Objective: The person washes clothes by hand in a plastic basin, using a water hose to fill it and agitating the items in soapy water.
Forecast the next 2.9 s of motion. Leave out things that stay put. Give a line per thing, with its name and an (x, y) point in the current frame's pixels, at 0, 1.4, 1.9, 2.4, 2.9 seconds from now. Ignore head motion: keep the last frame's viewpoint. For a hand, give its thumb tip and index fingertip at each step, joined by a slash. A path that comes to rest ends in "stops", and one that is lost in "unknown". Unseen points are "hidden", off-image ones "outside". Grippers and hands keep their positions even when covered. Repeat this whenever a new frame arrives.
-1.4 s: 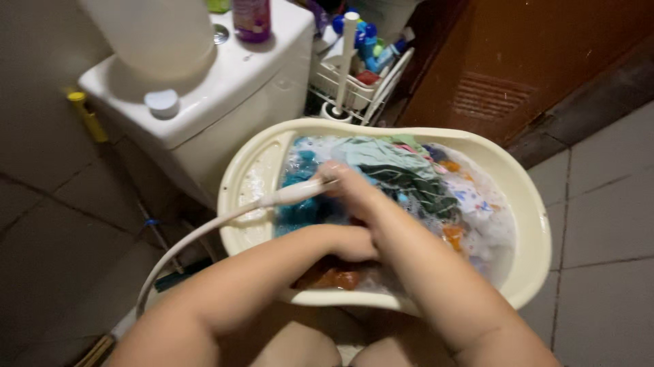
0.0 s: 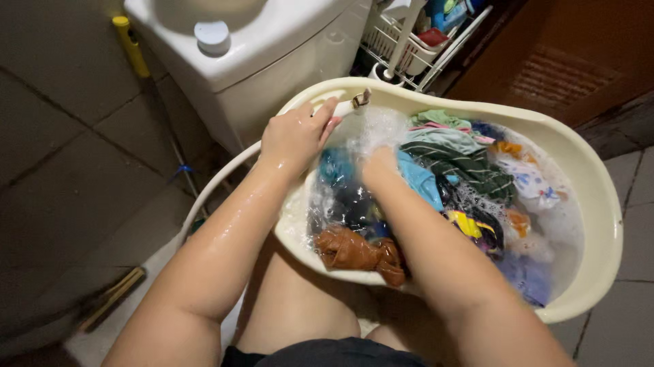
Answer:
right hand: (354, 147)/(349, 130) (377, 148)/(365, 153) (368, 121)/(349, 127) (323, 192)/(313, 215) (341, 195)/(328, 207)

